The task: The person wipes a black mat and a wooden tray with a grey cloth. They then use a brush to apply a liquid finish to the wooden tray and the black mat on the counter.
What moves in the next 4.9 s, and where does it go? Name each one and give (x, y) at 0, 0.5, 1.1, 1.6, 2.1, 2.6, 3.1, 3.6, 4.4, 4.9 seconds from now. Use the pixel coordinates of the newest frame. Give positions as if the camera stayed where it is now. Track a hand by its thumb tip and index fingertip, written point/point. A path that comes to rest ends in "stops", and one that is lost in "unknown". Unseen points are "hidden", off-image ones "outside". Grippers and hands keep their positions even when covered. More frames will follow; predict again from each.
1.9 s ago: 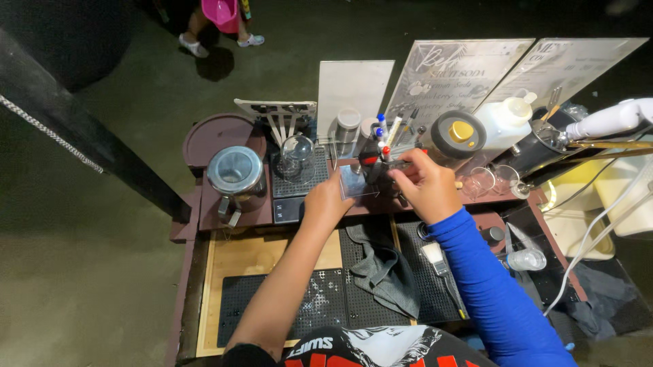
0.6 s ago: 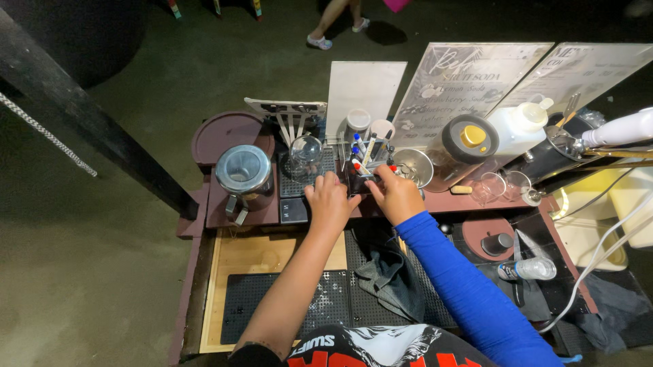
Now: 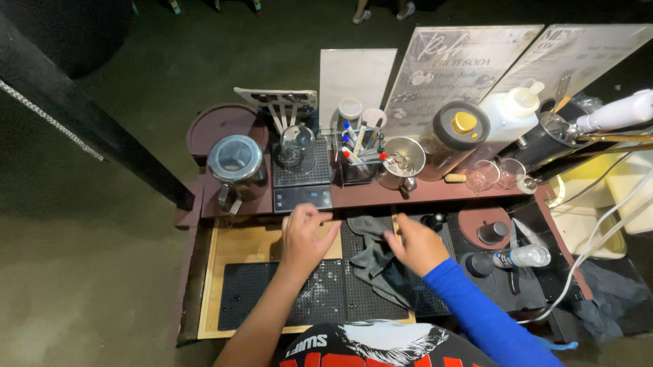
grey cloth: (379, 261) (390, 247) (449, 235) (418, 264) (434, 255) stops
black rubber mat with white specks: (286, 294) (286, 294) (286, 294) (286, 294) (304, 299) (314, 334) outside outside outside outside
left hand: (337, 227)/(328, 218) (383, 262)/(369, 232) (397, 277)/(388, 276) (227, 294)/(224, 286) (241, 310)/(235, 303) outside outside outside outside outside
right hand: (387, 234)/(396, 220) (400, 248)/(409, 226) (479, 215)/(460, 207) (395, 258)/(394, 248) (356, 278)/(355, 263) (367, 274)/(357, 257) outside outside unknown

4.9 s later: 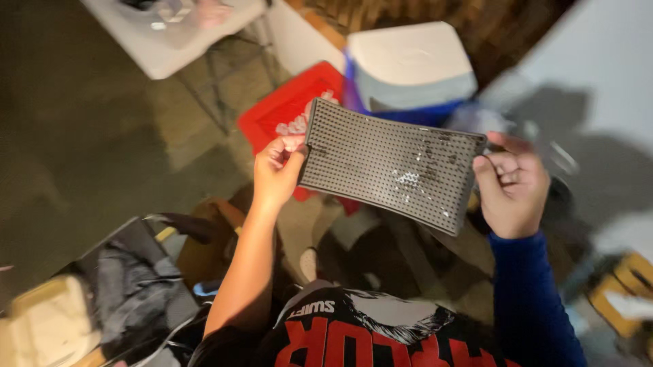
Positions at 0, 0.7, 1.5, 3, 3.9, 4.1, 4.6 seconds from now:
black rubber mat with white specks: (390, 166) (275, 34) (212, 2) outside hidden hidden hidden
left hand: (303, 149)/(306, 143) (229, 66)/(229, 63) (184, 26)/(178, 26) outside (245, 361)/outside outside outside
right hand: (479, 159)/(493, 138) (325, 18)/(321, 4) (260, 4)/outside (194, 4)/(186, 16) (133, 240)/(112, 232) (138, 248)/(126, 251) (150, 341)/(144, 346)

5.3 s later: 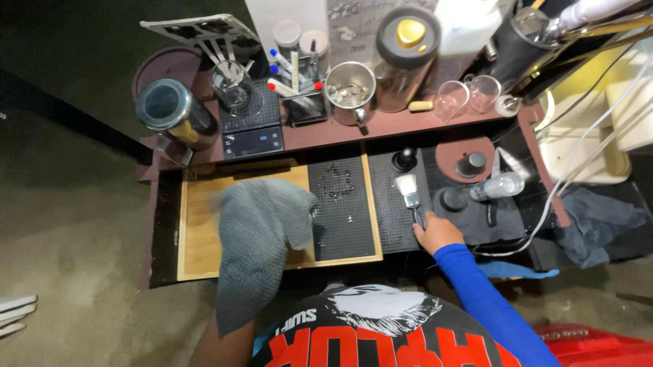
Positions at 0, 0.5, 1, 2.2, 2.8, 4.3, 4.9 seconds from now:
grey cloth: (257, 240) (194, 241) (133, 296) (267, 184) (211, 173) (223, 195) (223, 195)
flat black box: hidden hidden hidden hidden hidden (245, 157) (269, 193)
brush with black and yellow handle: (412, 200) (398, 188) stops
left hand: (239, 186)/(260, 185) (187, 207)/(204, 205) (113, 255)/(130, 248) (170, 218)/(177, 219) (151, 236)/(161, 235) (207, 153)/(207, 166) (224, 201)/(221, 198)
right hand: (414, 225)/(428, 224) (368, 224)/(376, 223) (284, 252)/(297, 247) (216, 198)/(240, 161) (189, 163)/(177, 151) (277, 148)/(280, 158) (301, 215)/(302, 203)

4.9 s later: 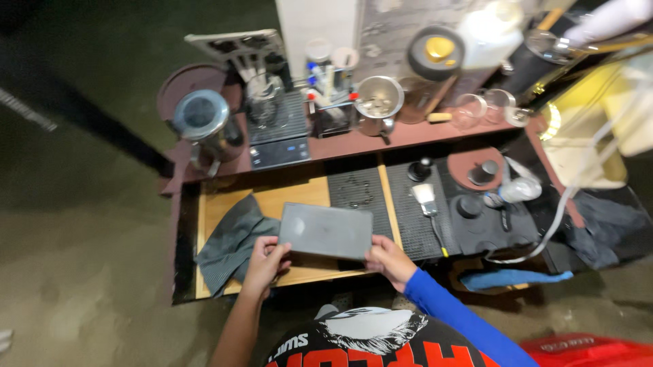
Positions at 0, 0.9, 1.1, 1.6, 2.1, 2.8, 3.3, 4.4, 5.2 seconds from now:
flat black box: (325, 231) outside outside (649, 216) (622, 201) stops
glass jar of brown powder: hidden hidden hidden hidden hidden hidden hidden (311, 250) (443, 216)
brush with black and yellow handle: (430, 209) (430, 209) (430, 209) (430, 209) (430, 209) (430, 209) (430, 209) (430, 209) (447, 184)
left hand: (287, 244)/(280, 241) (624, 257)/(610, 225) outside (611, 226)/(605, 222) (545, 226)/(537, 218) (246, 233)/(235, 228) (234, 200)/(227, 200) (312, 277)/(305, 279) (440, 233)/(433, 234)
right hand: (368, 251)/(362, 239) outside outside outside outside (431, 266)/(430, 261) (397, 255)/(398, 247) (341, 286)/(346, 245) (467, 227)/(475, 222)

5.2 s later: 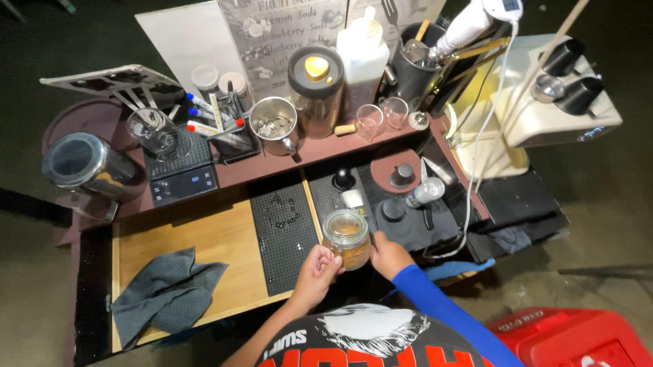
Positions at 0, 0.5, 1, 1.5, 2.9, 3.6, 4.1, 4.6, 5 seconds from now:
black rubber mat with wet patch: (286, 234) (286, 234) (286, 234) (286, 234) (271, 235) (355, 249) (545, 241) (542, 201) (529, 197)
glass jar of brown powder: (347, 239) (355, 223) (370, 221) stops
brush with black and yellow handle: (354, 202) (375, 194) (383, 183) stops
left hand: (338, 260)/(332, 262) (358, 249)/(351, 249) (311, 280)/(308, 273) (130, 319)/(106, 303) (251, 278)/(258, 271) (264, 238)/(269, 223) (483, 216)/(482, 204) (474, 212)/(472, 209) (452, 208)/(454, 207)
right hand: (372, 246)/(379, 240) (391, 221)/(402, 216) (346, 262)/(350, 250) (215, 315)/(222, 302) (288, 269)/(291, 259) (411, 306)/(404, 302) (575, 317)/(581, 313) (553, 232)/(559, 230) (542, 224)/(529, 230)

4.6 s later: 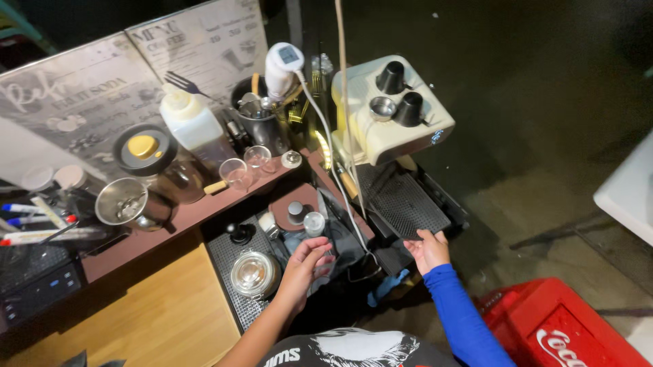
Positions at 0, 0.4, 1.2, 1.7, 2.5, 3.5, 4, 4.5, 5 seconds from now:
grey cloth: outside outside outside outside (210, 341) (214, 336) (235, 356) outside (220, 327)
wooden tray: (138, 316) (138, 316) (138, 316) (138, 316) (147, 340) (148, 328) (161, 349) (174, 358) (182, 365)
left hand: (321, 248)/(325, 242) (298, 251)/(305, 247) outside outside outside outside outside outside outside
right hand: (420, 231)/(426, 228) (408, 228)/(403, 234) outside outside (161, 363)/(167, 354) outside outside outside outside/(186, 349)

